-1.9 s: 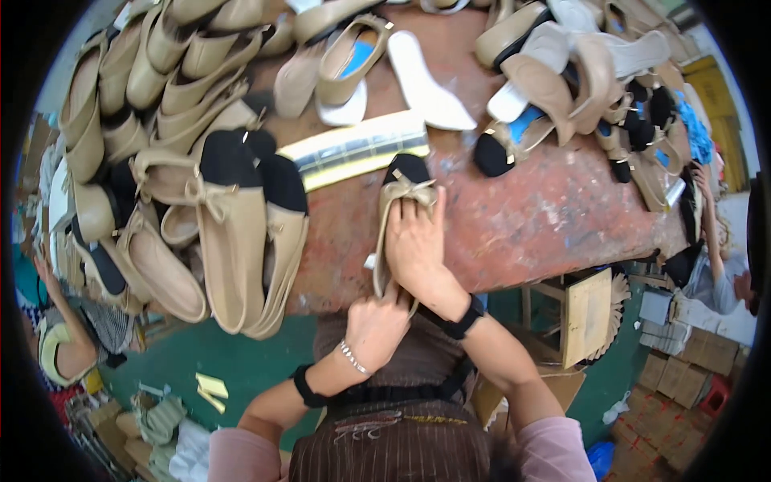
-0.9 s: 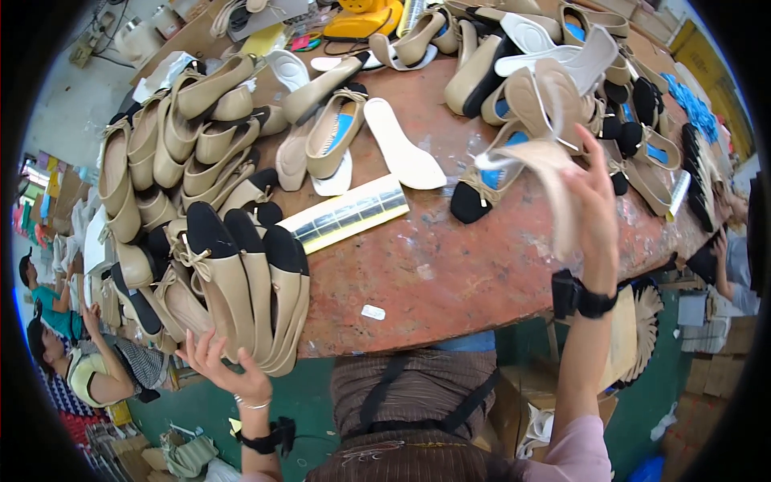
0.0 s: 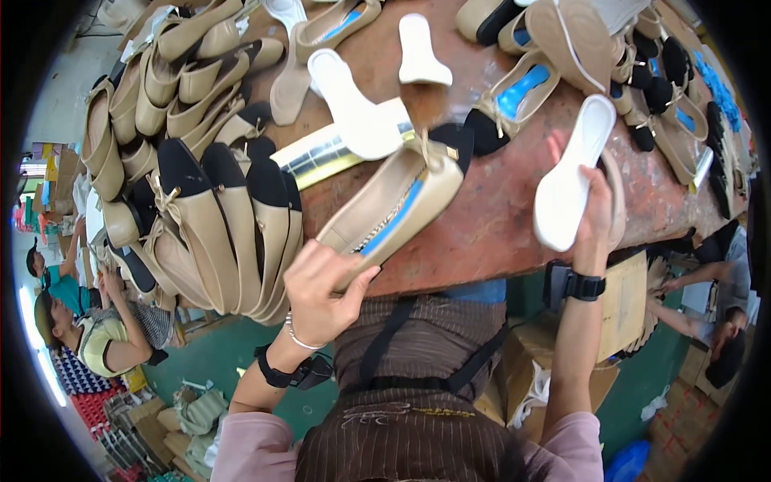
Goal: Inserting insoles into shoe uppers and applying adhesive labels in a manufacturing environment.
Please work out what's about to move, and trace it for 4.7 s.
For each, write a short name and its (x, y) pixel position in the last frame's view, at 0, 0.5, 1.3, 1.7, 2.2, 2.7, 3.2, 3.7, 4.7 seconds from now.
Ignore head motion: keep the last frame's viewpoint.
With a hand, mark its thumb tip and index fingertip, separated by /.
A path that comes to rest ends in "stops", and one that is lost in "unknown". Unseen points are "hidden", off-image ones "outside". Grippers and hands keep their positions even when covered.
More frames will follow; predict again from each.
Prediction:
beige flat shoe with black toe and bow: (395, 202) (380, 244) (385, 237) (386, 241) (387, 247) (408, 221) (411, 224) (411, 222) (129, 210)
beige insole with white underside: (575, 172) (443, 227) (398, 239) (399, 243) (397, 247) (395, 260) (403, 227) hidden hidden
left hand: (367, 266)/(356, 259) (359, 282)/(318, 240) (377, 300)/(294, 254) (359, 297)/(335, 241) (346, 270)/(335, 254) (418, 312)/(414, 293) (420, 315)/(416, 292) (420, 313)/(417, 293) (215, 283)/(200, 269)
right hand: (586, 169)/(565, 139) (459, 251)/(449, 231) (376, 279)/(368, 265) (364, 289)/(342, 279) (390, 277)/(388, 270) (419, 263)/(413, 241) (417, 243)/(416, 202) (410, 218)/(406, 182) (613, 202)/(630, 190)

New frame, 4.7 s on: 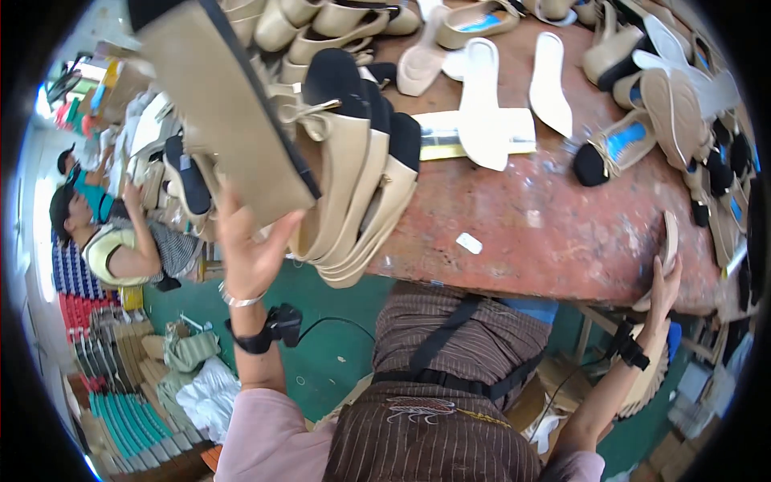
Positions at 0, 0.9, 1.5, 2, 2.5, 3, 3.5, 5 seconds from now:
beige flat shoe with black toe: (331, 157) (317, 135) hidden hidden hidden hidden hidden hidden
nested stack of beige flat shoes: (373, 199) (374, 176) (54, 159) hidden hidden hidden hidden hidden
beige flat shoe with black toe and bow: (616, 147) (616, 147) (616, 147) (616, 147) (616, 147) (630, 276) (474, 224) (463, 229)
beige insole with white underside: (666, 255) (676, 233) (680, 210) (673, 270) (638, 293) (627, 329) (568, 266) (479, 245)
left hand: (303, 221)/(288, 202) (369, 255)/(293, 228) (83, 164)/(30, 207) (191, 161)/(176, 123) (498, 147)/(539, 121) (594, 329)/(652, 288) (456, 254)/(475, 222) (417, 244)/(422, 213)
right hand: (661, 261)/(676, 255) (670, 242)/(684, 233) (670, 192)/(675, 182) (679, 279)/(683, 264) (672, 291)/(663, 268) (659, 325)/(647, 302) (569, 285)/(570, 261) (420, 262)/(408, 241)

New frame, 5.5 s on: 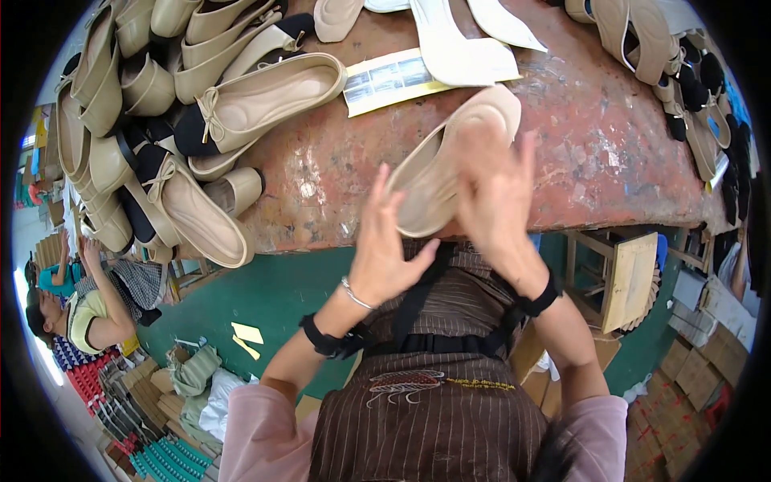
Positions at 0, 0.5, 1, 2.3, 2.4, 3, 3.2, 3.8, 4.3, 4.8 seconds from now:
beige flat shoe with black toe and bow: (448, 166) (485, 160) (481, 162) (305, 198) stops
beige flat shoe with black toe and bow: outside outside outside outside outside outside (472, 95) (478, 100) stops
beige insole with white underside: (458, 159) (485, 183) hidden hidden hidden hidden hidden hidden hidden hidden
beige insole with white underside: hidden hidden hidden (652, 63) (653, 65) (643, 111) (630, 105) (614, 110) (619, 142) (635, 146)
beige insole with white underside: hidden hidden hidden (607, 26) (607, 26) (589, 221) (587, 206) hidden hidden hidden
left hand: (426, 233)/(403, 189) (474, 267)/(469, 246) (482, 264)/(477, 241) (369, 32)/outside (388, 8)/outside (427, 32)/(402, 25) (444, 156)/(439, 149) (558, 247)/(574, 219) (618, 100)/(611, 88) (590, 73)/(564, 6)
right hand: (464, 173)/(459, 148) (490, 195)/(484, 180) (480, 158)/(478, 122) (665, 72)/(668, 62) (671, 74)/(673, 62) (650, 126)/(645, 102) (642, 117)/(637, 92) (624, 126)/(619, 100) (625, 169)/(624, 145) (630, 162)/(646, 146)

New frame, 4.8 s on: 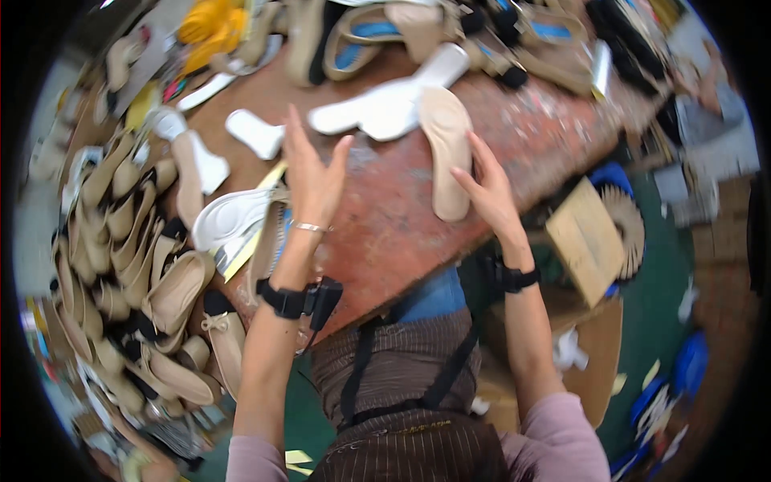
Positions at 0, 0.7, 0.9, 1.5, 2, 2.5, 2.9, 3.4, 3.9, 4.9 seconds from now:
beige flat shoe with black toe and bow: (272, 241) (272, 241) (272, 241) (272, 241) (272, 241) (272, 241) (284, 240) (296, 277) (297, 279) (293, 303)
beige insole with white underside: (448, 151) (456, 129) (456, 129) (456, 129) (456, 129) (468, 132) (390, 242) (402, 244) (448, 218) (309, 300)
beige insole with white underside: hidden hidden hidden hidden hidden (601, 222) (477, 158) stops
left hand: (346, 138)/(289, 106) (472, 229)/(487, 170) (478, 242)/(482, 189) (492, 217)/(495, 197) (499, 226)/(497, 186) (471, 223)/(472, 189) (298, 289)/(284, 277) (292, 331)/(285, 304) (294, 331)/(285, 304) (304, 351)/(223, 319)
right hand: (457, 168)/(468, 135) (457, 255)/(467, 248) (418, 215)/(425, 209) (353, 177)/(362, 169) (443, 205)/(453, 198) (578, 210)/(591, 204) (438, 247)/(429, 225) (377, 264)/(352, 238) (428, 175)/(405, 171) (289, 344)/(273, 329)

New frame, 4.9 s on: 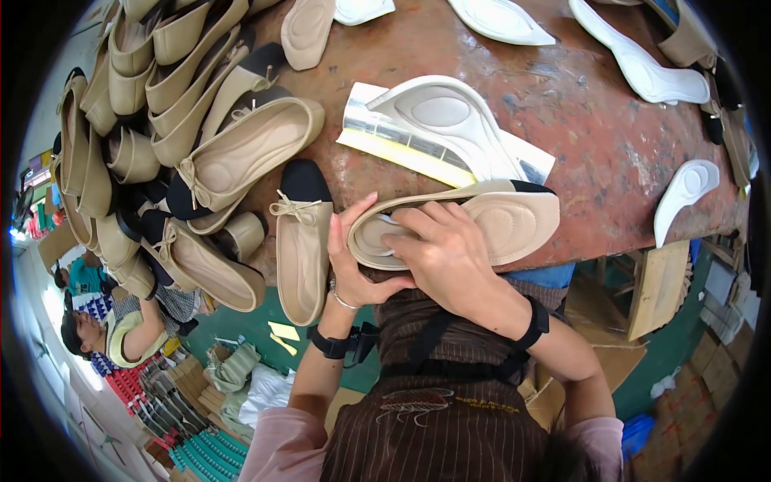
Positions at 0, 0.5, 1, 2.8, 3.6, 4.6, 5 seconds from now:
beige flat shoe with black toe and bow: (446, 223) (453, 228) (453, 222) (503, 168) (311, 220) (287, 206) (287, 206)
beige flat shoe with black toe and bow: (672, 12) (672, 12) (672, 12) (672, 12) (672, 12) (663, 10) (696, 95)
beige insole with white underside: (683, 196) (683, 196) (683, 196) (683, 196) (698, 170) (603, 267) (647, 249)
left hand: (422, 283)/(328, 210) (411, 286)/(368, 193) (372, 233)/(376, 212) (494, 274)/(501, 237) (328, 307)/(308, 301) outside unknown
right hand: (405, 267)/(394, 242) (403, 268)/(379, 243) (442, 253)/(428, 236) (503, 153)/(504, 126) (676, 188)/(698, 173) (617, 256)/(598, 224) (683, 231)/(650, 208)

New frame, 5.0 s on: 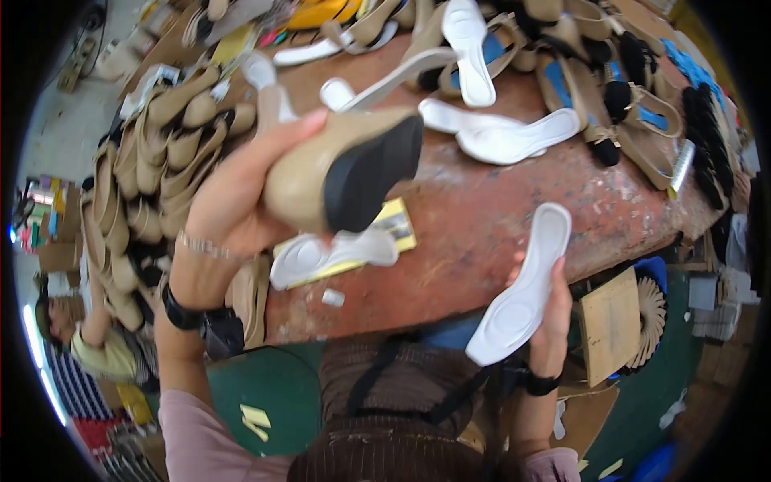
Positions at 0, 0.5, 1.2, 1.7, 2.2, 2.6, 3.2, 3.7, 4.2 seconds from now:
beige flat shoe with black toe and bow: (343, 169) (341, 298) (337, 299) (343, 301) (346, 299) (360, 274) (377, 265) (379, 261) (278, 320)
beige insole with white underside: (524, 287) (419, 299) (347, 296) (351, 299) (344, 300) (339, 270) (358, 270) hidden hidden
yellow sheet of silver labels: (367, 241) (367, 241) (367, 241) (367, 241) (367, 241) (327, 267) stops
beige insole with white underside: (385, 80) (285, 202) stops
left hand: (324, 121)/(362, 128) (313, 339)/(303, 335) (344, 349)/(265, 313) (330, 360)/(286, 305) (304, 337)/(304, 330) (379, 349)/(370, 329) (371, 345)/(373, 327) (375, 343)/(378, 318) (255, 381)/(258, 364)
right hand: (562, 258)/(523, 252) (443, 313)/(430, 289) (333, 334)/(324, 322) (331, 344)/(313, 335) (362, 323)/(363, 313) (362, 252)/(364, 225) (378, 286)/(374, 244) (380, 271)/(376, 236) (517, 182)/(516, 171)

